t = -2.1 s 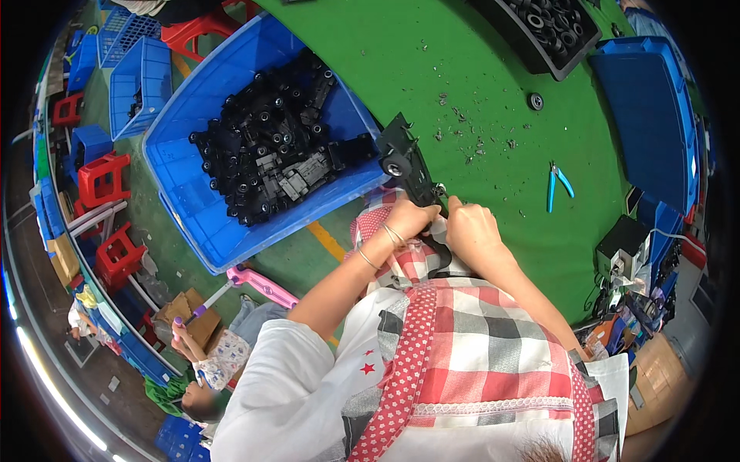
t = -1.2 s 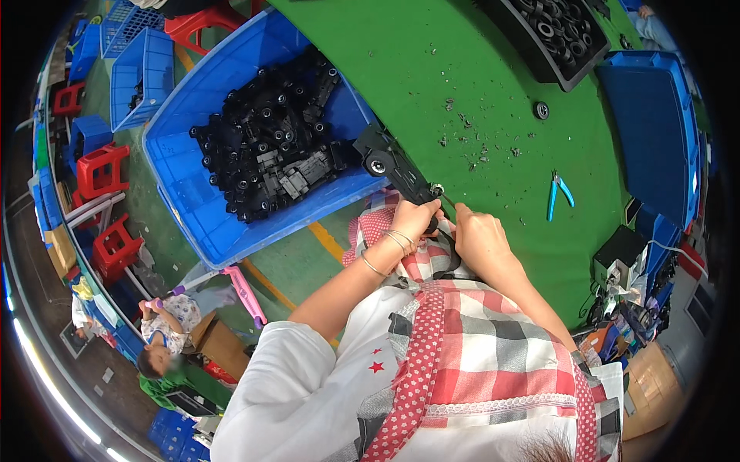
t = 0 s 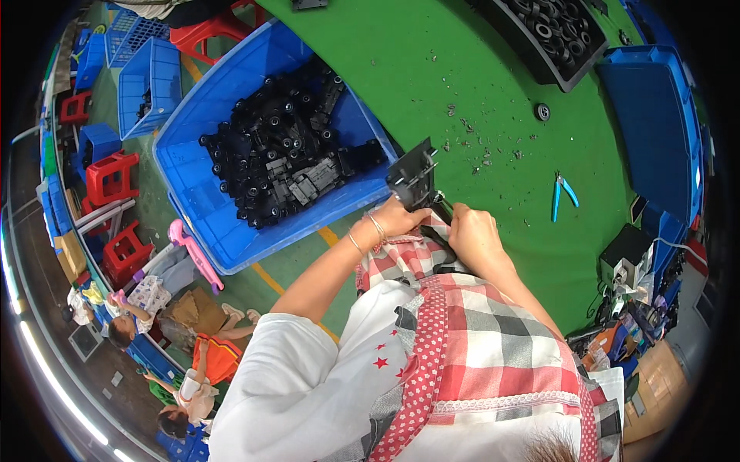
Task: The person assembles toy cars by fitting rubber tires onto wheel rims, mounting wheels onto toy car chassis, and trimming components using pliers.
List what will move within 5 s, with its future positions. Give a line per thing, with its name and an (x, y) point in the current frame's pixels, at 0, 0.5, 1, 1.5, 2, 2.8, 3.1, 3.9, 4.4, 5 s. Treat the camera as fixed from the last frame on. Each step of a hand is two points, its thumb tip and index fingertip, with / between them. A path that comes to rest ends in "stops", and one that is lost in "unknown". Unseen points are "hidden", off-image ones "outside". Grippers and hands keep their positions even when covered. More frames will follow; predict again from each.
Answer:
black toy car chassis: (414, 179) (408, 171) (385, 168) (383, 146) (449, 91) outside (408, 10) (425, 48) (474, 54) (483, 61)
thin black-handled screwdriver: (450, 203) (450, 204) (457, 199) (496, 176) (541, 171) (518, 122) (542, 113) (623, 87) (640, 143) (602, 152)
toy wheel with black tire: (542, 112) (542, 112) (542, 112) (542, 112) (542, 112) (517, 125) (502, 128) (610, 69) (628, 110) (567, 112)
small silver wheel rim: (439, 196) (444, 195) (445, 189) (454, 167) hidden hidden hidden hidden hidden hidden
left hand: (428, 212)/(427, 205) (436, 212)/(434, 217) (425, 208)/(426, 213) (426, 185)/(428, 172) (477, 132)/(478, 128) outside (451, 55)/(451, 52) (452, 99)/(453, 90) (485, 113)/(483, 107) (553, 107)/(558, 93)
right hand: (459, 222)/(459, 219) (455, 223)/(459, 223) (466, 216)/(467, 212) (500, 189)/(501, 181) (532, 176)/(541, 176) (505, 132)/(519, 128) (487, 134)/(503, 130) (592, 69)/(612, 66) (609, 115)/(632, 143) (569, 129)/(592, 153)

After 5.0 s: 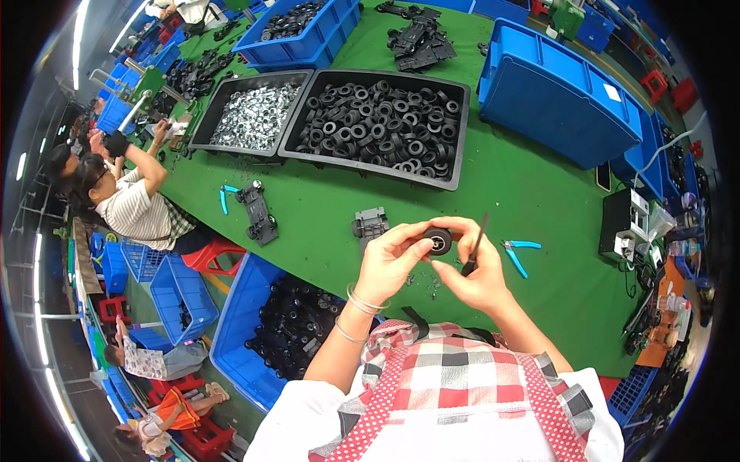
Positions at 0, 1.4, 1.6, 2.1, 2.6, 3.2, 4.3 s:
black toy car chassis: (371, 234) (371, 234) (371, 234) (371, 234) (371, 234) (376, 245) (543, 127)
thin black-handled screwdriver: (476, 247) (479, 222) (479, 233) (464, 262) (462, 280) (502, 253) (482, 280)
toy wheel with black tire: (437, 241) (451, 234) (455, 249) (445, 277) (446, 289) (470, 273) (470, 273)
left hand: (427, 245)/(430, 226) (436, 226)/(446, 219) (448, 247)/(454, 234) (434, 272)/(445, 266) (438, 288)/(441, 277) (379, 247)/(353, 230) (509, 161)/(509, 156)
right hand: (440, 257)/(466, 258) (460, 224)/(457, 232) (462, 239)/(460, 246) (452, 269)/(450, 275) (449, 280)/(448, 288) (494, 260)/(499, 266) (542, 161)/(530, 159)

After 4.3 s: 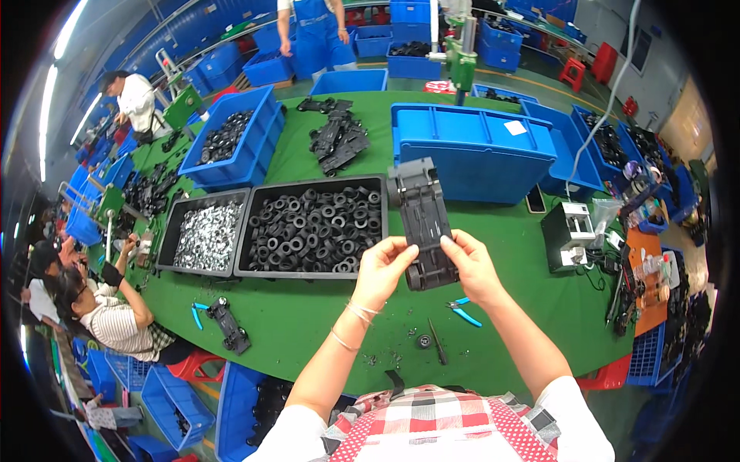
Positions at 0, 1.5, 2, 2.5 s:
black toy car chassis: (423, 224) (358, 195) (409, 86) (407, 74)
left hand: (415, 250)/(416, 244) (367, 220)/(361, 205) (326, 253)/(323, 266) (323, 259)/(321, 270)
right hand: (443, 240)/(435, 240) (360, 200)/(361, 191) (406, 77)/(407, 86) (403, 62)/(406, 83)

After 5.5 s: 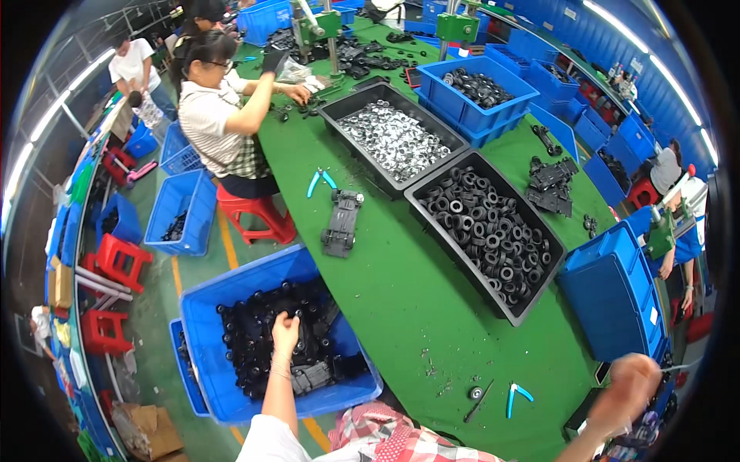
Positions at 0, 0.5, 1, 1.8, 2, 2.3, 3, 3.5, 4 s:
black toy car chassis: hidden hidden hidden (530, 359) (549, 386) (532, 405) (527, 399) (500, 403) (503, 398)
left hand: (301, 315)/(290, 308) (345, 386)/(334, 371) (345, 339)/(342, 332) (532, 344)/(531, 337) (547, 355)/(555, 351) (537, 378)/(552, 360) (522, 382)/(542, 367) (522, 355)/(528, 337) (521, 358)/(528, 328)
right hand: (604, 356)/(598, 358) (442, 411)/(448, 409) (444, 410)/(451, 407) (498, 386)/(560, 351) (523, 398)/(577, 377) (524, 408)/(546, 379) (511, 410)/(545, 375) (520, 399)/(553, 368) (517, 394)/(540, 372)

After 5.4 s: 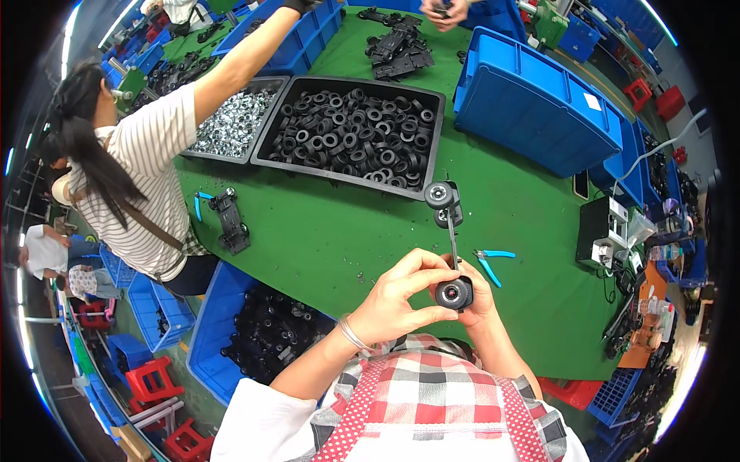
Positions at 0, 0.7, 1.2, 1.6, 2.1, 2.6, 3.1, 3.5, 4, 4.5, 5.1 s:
black toy car chassis: (452, 245) (472, 237) (478, 238) (486, 235) (475, 238) (474, 243) (469, 245) (445, 241) (404, 266) (404, 264) (421, 306)
left hand: (451, 318)/(459, 272) (432, 304)/(447, 269) (435, 309)/(446, 267) (439, 310)/(451, 270) (437, 301)/(454, 272) (443, 274)/(444, 247) (442, 289)/(456, 262) (444, 294)/(454, 265) (437, 305)/(447, 275) (439, 290)/(428, 269) (417, 302)/(417, 279)
right hand: (461, 265)/(442, 258) (474, 261)/(461, 247) (476, 264)/(465, 249) (484, 265)/(472, 249) (483, 265)/(465, 249) (473, 280)/(454, 262) (470, 287)/(459, 256) (458, 272)/(467, 285) (451, 269)/(456, 281) (445, 258)/(452, 276) (420, 318)/(425, 276)

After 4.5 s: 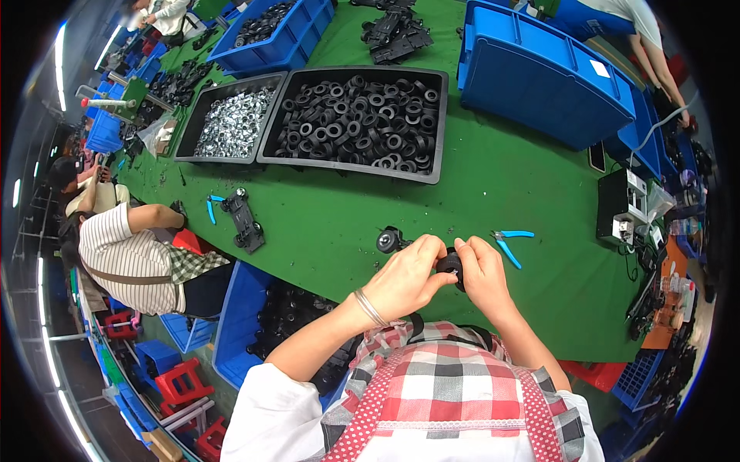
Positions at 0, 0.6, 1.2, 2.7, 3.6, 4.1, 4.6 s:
black toy car chassis: (416, 252) (437, 294) (438, 296) (422, 300) (444, 284) (441, 299) (438, 291)
left hand: (454, 277)/(441, 256) (433, 290)/(432, 265) (439, 282)/(453, 262) (429, 278)/(427, 275) (429, 263)/(435, 274) (440, 313)/(448, 283) (445, 302)/(422, 292)
right hand: (459, 243)/(468, 261) (437, 306)/(440, 262) (445, 297)/(448, 266) (421, 296)/(431, 277) (439, 291)/(452, 268) (439, 303)/(447, 277) (434, 293)/(447, 271)

